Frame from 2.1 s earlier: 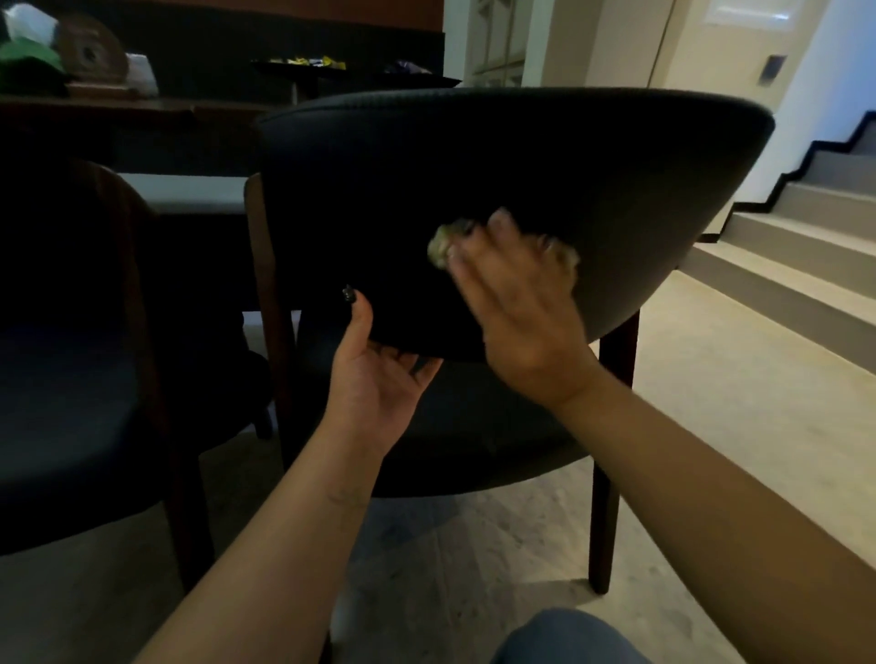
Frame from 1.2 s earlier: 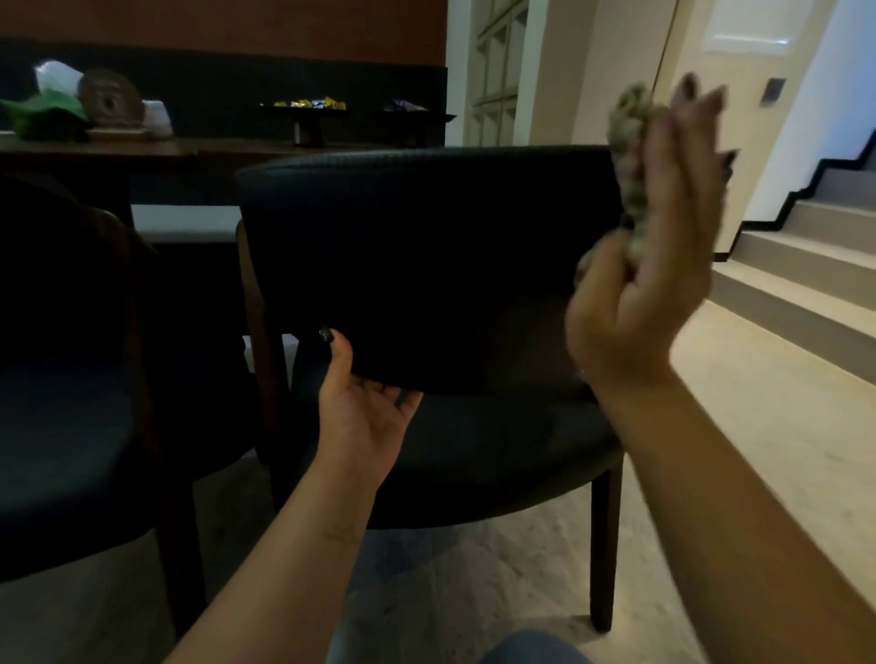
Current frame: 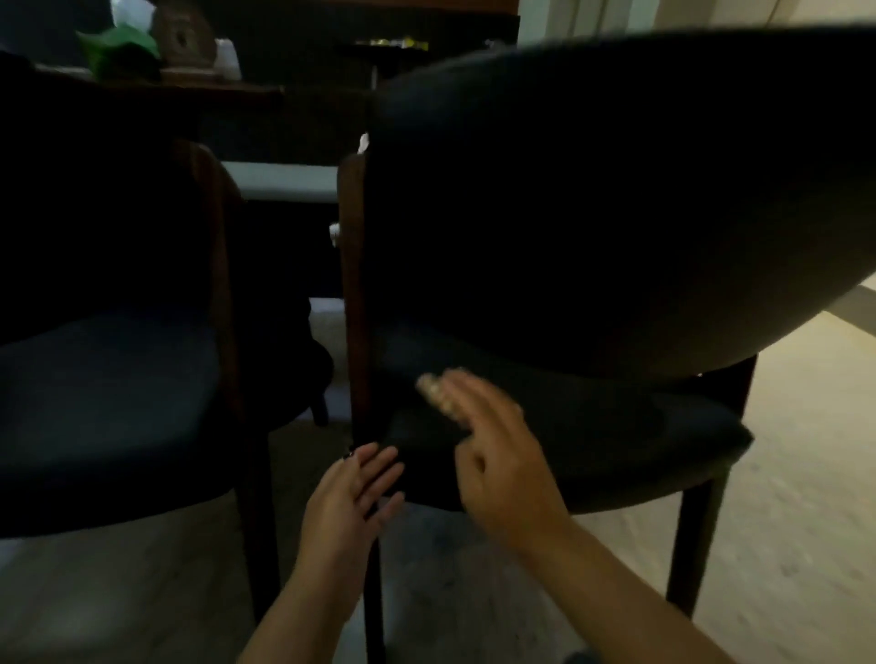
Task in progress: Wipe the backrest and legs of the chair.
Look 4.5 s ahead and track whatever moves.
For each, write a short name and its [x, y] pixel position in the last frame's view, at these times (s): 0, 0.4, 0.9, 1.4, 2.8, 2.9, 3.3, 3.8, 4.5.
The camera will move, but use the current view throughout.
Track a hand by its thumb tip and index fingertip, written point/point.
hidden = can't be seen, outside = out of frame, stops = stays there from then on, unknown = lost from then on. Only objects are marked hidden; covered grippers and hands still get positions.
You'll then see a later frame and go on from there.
checkered cleaning cloth: [443, 397] [412, 389] [392, 448] [406, 469] [598, 446] [634, 443] [745, 441] [734, 467] [551, 514]
left hand: [350, 454]/[375, 445] [363, 479]/[387, 482] [323, 489]/[394, 484] [322, 489]/[388, 488] [458, 473]/[460, 472] [471, 478]/[472, 478] [468, 478]/[474, 477] [456, 474]/[469, 487] [438, 464]/[467, 479]
right hand: [467, 420]/[442, 365] [399, 404]/[394, 370] [374, 488]/[354, 461] [391, 515]/[381, 502] [618, 480]/[595, 437] [659, 482]/[636, 434] [760, 445]/[745, 417] [756, 458]/[736, 450] [573, 517]/[554, 505]

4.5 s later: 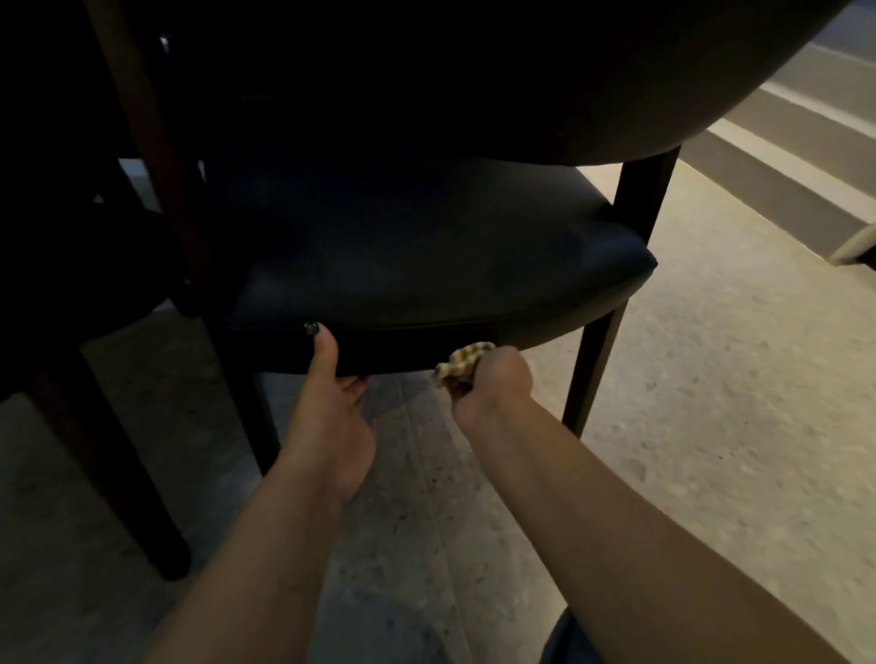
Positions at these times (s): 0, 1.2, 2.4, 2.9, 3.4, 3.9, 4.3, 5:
checkered cleaning cloth: [464, 363] [460, 319] [580, 321] [610, 319] [562, 314] [573, 340] [572, 320] [444, 362]
left hand: [323, 320]/[366, 339] [296, 334]/[317, 338] [347, 323]/[342, 342] [342, 320]/[342, 346] [346, 319]/[348, 346] [343, 319]/[345, 345] [343, 318]/[346, 348] [344, 328]/[356, 355]
right hand: [487, 362]/[468, 352] [444, 385]/[398, 381] [594, 325]/[591, 310] [625, 313]/[622, 301] [568, 324]/[573, 311] [586, 338]/[591, 321] [573, 330]/[593, 312] [435, 381]/[439, 365]

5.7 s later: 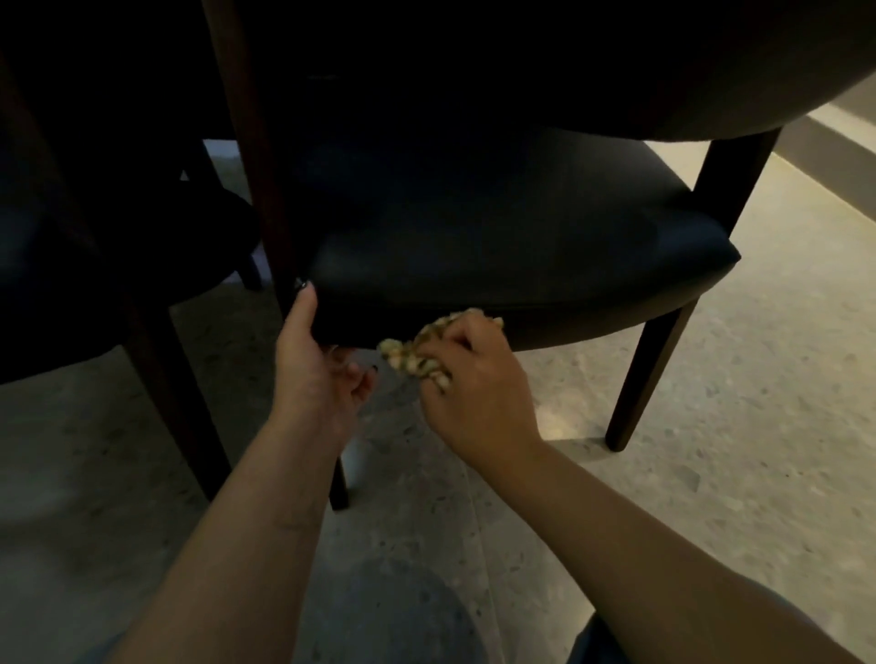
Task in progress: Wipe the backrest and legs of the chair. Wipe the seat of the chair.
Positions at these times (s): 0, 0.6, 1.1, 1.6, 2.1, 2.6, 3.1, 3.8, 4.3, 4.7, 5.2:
checkered cleaning cloth: [431, 348] [378, 275] [481, 292] [489, 296] [448, 303] hidden hidden outside outside outside outside
left hand: [319, 286]/[353, 302] [298, 306]/[360, 313] [377, 291]/[406, 310] [373, 290]/[402, 321] [343, 296]/[382, 322] outside unknown
right hand: [429, 371]/[424, 344] [353, 324]/[354, 301] [468, 331]/[443, 304] [492, 333]/[468, 306] [479, 342]/[439, 303] unknown

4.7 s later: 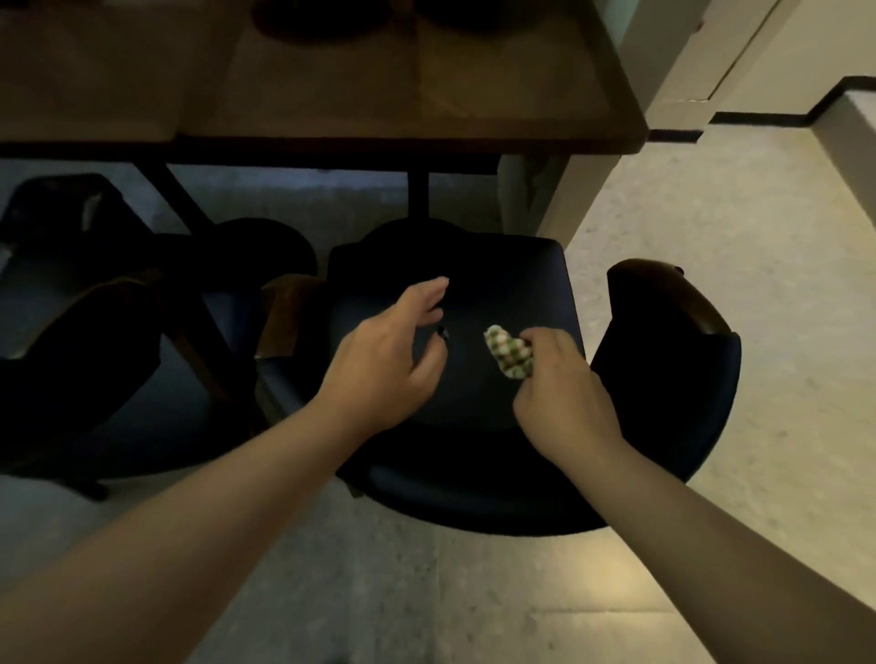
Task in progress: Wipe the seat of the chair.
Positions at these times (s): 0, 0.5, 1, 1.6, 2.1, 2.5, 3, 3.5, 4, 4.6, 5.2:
checkered cleaning cloth: [511, 352] [495, 386] [521, 376] [536, 438] [548, 484] [556, 518] [578, 344] [652, 356] [603, 419] [606, 397] [602, 375]
left hand: [445, 336]/[442, 276] [456, 344]/[444, 288] [509, 334]/[467, 304] [520, 415]/[516, 443] [512, 478]/[517, 485] [553, 523]/[533, 546] [532, 431]/[517, 446] [571, 393]/[544, 312] [573, 409]/[534, 322] stops
right hand: [528, 378]/[522, 331] [520, 406]/[513, 387] [537, 381]/[525, 372] [544, 417]/[554, 423] [531, 448]/[554, 449] [557, 507]/[578, 500] [568, 343]/[583, 358] [656, 343]/[647, 349] [592, 415]/[591, 423] [602, 397]/[592, 387] [604, 379]/[593, 375]

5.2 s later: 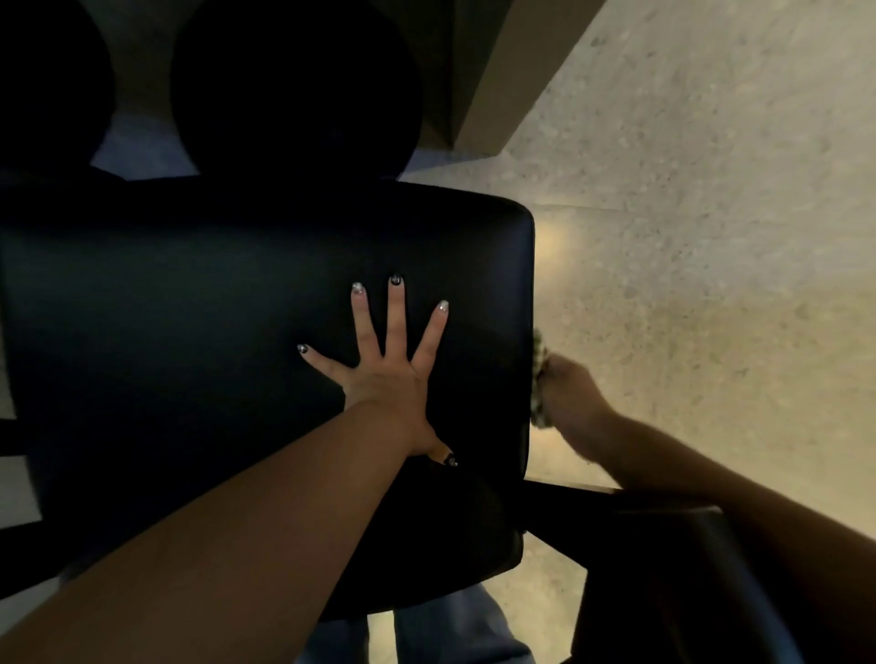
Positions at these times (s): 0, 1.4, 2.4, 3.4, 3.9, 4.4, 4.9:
checkered cleaning cloth: [541, 379] [377, 158] [0, 507] [49, 178] [254, 162] [538, 216] [272, 173]
left hand: [466, 465]/[431, 296] [61, 289]/[40, 225] outside outside [128, 293]/[68, 177] [270, 313]/[208, 191] [78, 310]/[73, 270]
right hand: [543, 382]/[526, 383] [376, 158]/[399, 174] [5, 506]/[23, 486] outside/[16, 165] [266, 154]/[284, 159] [511, 195]/[536, 231] [263, 171]/[262, 161]

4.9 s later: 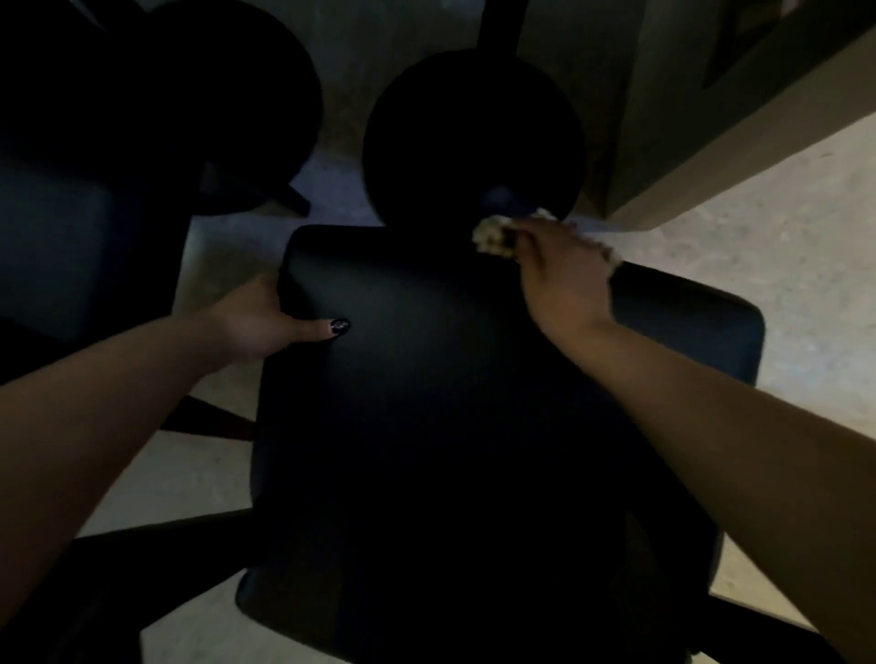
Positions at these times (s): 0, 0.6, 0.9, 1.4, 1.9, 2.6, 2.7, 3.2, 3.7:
checkered cleaning cloth: [527, 238] [328, 236] [325, 251] [341, 259] [400, 240] [474, 260] [473, 268] [481, 306] [529, 320]
left hand: [345, 332]/[323, 290] [293, 382]/[303, 313] [292, 373]/[299, 322] [257, 332]/[305, 284] [285, 319]/[290, 301] [390, 392]/[361, 226] [397, 392]/[382, 228] [441, 401]/[436, 251] [471, 385]/[458, 256]
right hand: [526, 237]/[517, 226] [325, 245]/[327, 218] [336, 272]/[306, 235] [341, 278]/[316, 241] [400, 260]/[395, 218] [473, 290]/[466, 238] [462, 306]/[456, 253] [463, 359]/[448, 304] [511, 366]/[496, 302]

